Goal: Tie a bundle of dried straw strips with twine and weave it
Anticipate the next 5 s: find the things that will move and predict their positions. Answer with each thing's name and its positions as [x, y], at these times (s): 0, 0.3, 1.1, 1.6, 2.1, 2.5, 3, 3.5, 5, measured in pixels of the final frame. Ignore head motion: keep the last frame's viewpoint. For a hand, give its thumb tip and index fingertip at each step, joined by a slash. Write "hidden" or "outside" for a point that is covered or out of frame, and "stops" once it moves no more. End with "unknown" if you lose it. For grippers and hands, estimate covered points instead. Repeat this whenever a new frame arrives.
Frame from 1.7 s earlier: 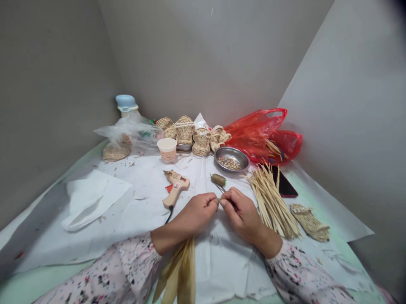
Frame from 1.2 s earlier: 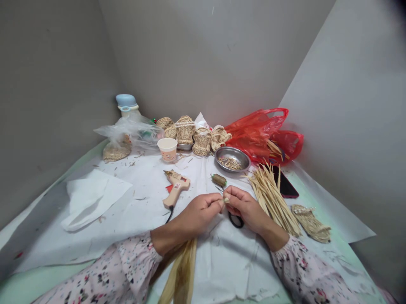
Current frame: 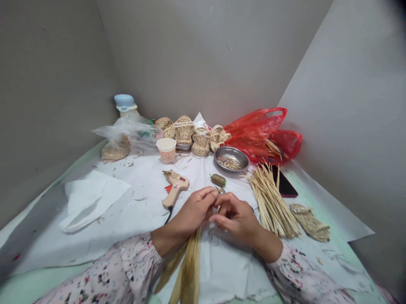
bundle of wide dried straw strips: [190, 258] [191, 255] [192, 258] [194, 257] [194, 258] [193, 257] [194, 257] [198, 250] [199, 255]
left hand: [220, 193]/[215, 205] [217, 190]/[219, 201] [221, 193]/[219, 205] [217, 190]/[217, 201] [219, 194]/[218, 208] [220, 196]/[221, 209] [219, 192]/[219, 205] [206, 183]/[209, 192] [216, 190]/[216, 199]
right hand: [210, 218]/[212, 207] [218, 210]/[214, 207] [225, 203]/[232, 215] [229, 194]/[223, 192] [224, 193]/[219, 185] [220, 196]/[218, 193] [218, 197]/[218, 196] [220, 202]/[219, 203] [219, 204]/[214, 209]

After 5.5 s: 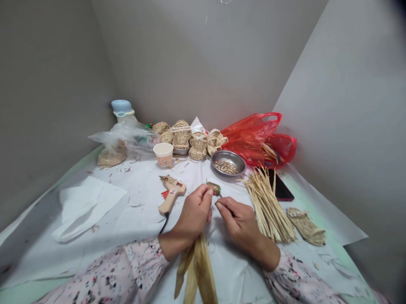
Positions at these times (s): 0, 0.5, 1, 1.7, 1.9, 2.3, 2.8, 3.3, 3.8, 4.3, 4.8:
left hand: [215, 190]/[216, 197] [208, 191]/[212, 192] [208, 198]/[210, 200] [207, 201]/[209, 204] stops
right hand: [219, 207]/[214, 214] [213, 193]/[213, 182] [214, 200]/[213, 200] [216, 204]/[212, 203] stops

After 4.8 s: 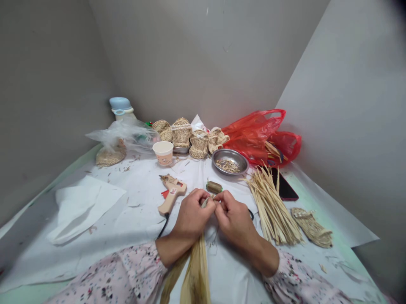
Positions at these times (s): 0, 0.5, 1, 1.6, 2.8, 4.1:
bundle of wide dried straw strips: [197, 258] [202, 250] [202, 250] [195, 253] [198, 247] [198, 251]
black-handled scissors: hidden [229, 219] [230, 209] [238, 209] [222, 211] [220, 213]
left hand: [210, 201]/[211, 203] [214, 193]/[216, 196] [215, 193]/[217, 192] [211, 193]/[210, 198] [210, 195]/[203, 185] [216, 196]/[208, 191]
right hand: [218, 205]/[214, 203] [226, 191]/[221, 191] [239, 213]/[235, 209] [252, 217]/[243, 210] [230, 213]/[214, 217] [228, 213]/[213, 226]

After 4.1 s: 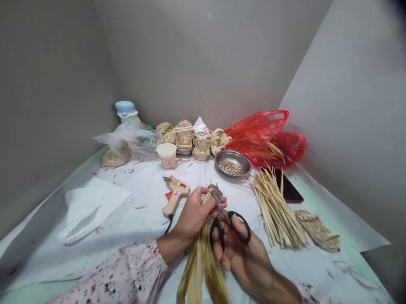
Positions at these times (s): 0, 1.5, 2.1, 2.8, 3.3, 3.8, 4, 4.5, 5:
black-handled scissors: [223, 215] [225, 214] [224, 214] [226, 213] [228, 211] [240, 196] [242, 194] [239, 196] [235, 196]
left hand: [219, 198]/[212, 193] [220, 199]/[218, 200] [220, 199]/[218, 200] [220, 199]/[218, 200] [220, 197]/[217, 196] [217, 193]/[219, 188] [218, 194]/[219, 188] [225, 200]/[208, 195] [224, 199]/[215, 188]
right hand: [232, 215]/[217, 228] [235, 211]/[220, 219] [235, 212]/[221, 218] [234, 212]/[221, 218] [238, 211]/[225, 216] [247, 200]/[233, 196] [247, 198]/[234, 191] [242, 201]/[232, 193] [239, 203]/[229, 194]

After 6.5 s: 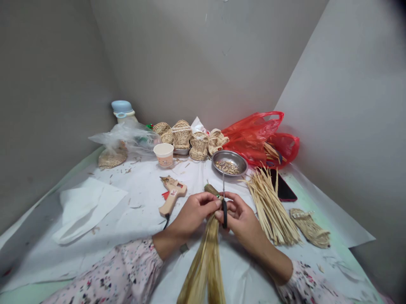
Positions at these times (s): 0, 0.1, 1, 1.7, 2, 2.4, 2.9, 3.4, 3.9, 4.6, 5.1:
bundle of wide dried straw strips: [207, 252] [207, 251] [196, 249] [194, 250] [194, 250] [195, 251] [197, 250] [201, 248] [198, 247] [200, 250] [197, 252]
black-handled scissors: [224, 201] [227, 200] [235, 190] [237, 193] [236, 193] [236, 193] [238, 193] [236, 208] hidden hidden [253, 213]
left hand: [224, 202]/[221, 207] [221, 200]/[219, 204] [221, 206]/[226, 208] [223, 208]/[220, 208] [221, 207]/[217, 205] [220, 204]/[217, 204] [213, 194]/[216, 195] [217, 193]/[217, 192] [216, 194]/[215, 194] [219, 195]/[219, 198] [215, 193]/[215, 198]
right hand: [215, 213]/[221, 196] [221, 206]/[224, 193] [228, 199]/[233, 180] [228, 200]/[232, 187] [227, 199]/[231, 188] [227, 200]/[231, 188] [235, 196]/[237, 184] [237, 214]/[230, 206] [222, 193]/[222, 200] [220, 205]/[217, 207] [228, 198]/[229, 192]

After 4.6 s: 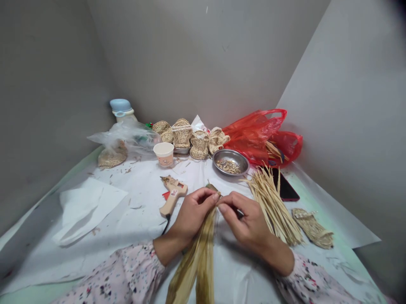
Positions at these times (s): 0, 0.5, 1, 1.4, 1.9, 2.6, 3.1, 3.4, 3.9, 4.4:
bundle of wide dried straw strips: [201, 252] [199, 254] [200, 255] [199, 256] [199, 257] [197, 259] [198, 260] [192, 259] [194, 261] [186, 255]
left hand: [220, 196]/[221, 199] [217, 194]/[217, 198] [219, 197]/[219, 202] [220, 198]/[221, 194] [221, 201]/[221, 201] [214, 203]/[217, 205] [216, 209]/[222, 210] [220, 204]/[217, 205] [218, 197]/[210, 197] [214, 191]/[210, 193]
right hand: [222, 206]/[218, 208] [229, 199]/[231, 192] [225, 202]/[221, 202] [225, 204]/[222, 204] [226, 205]/[225, 205] [223, 205]/[220, 206] [225, 203]/[222, 204] [223, 204]/[221, 204] [219, 214]/[214, 206] [218, 211]/[219, 211]

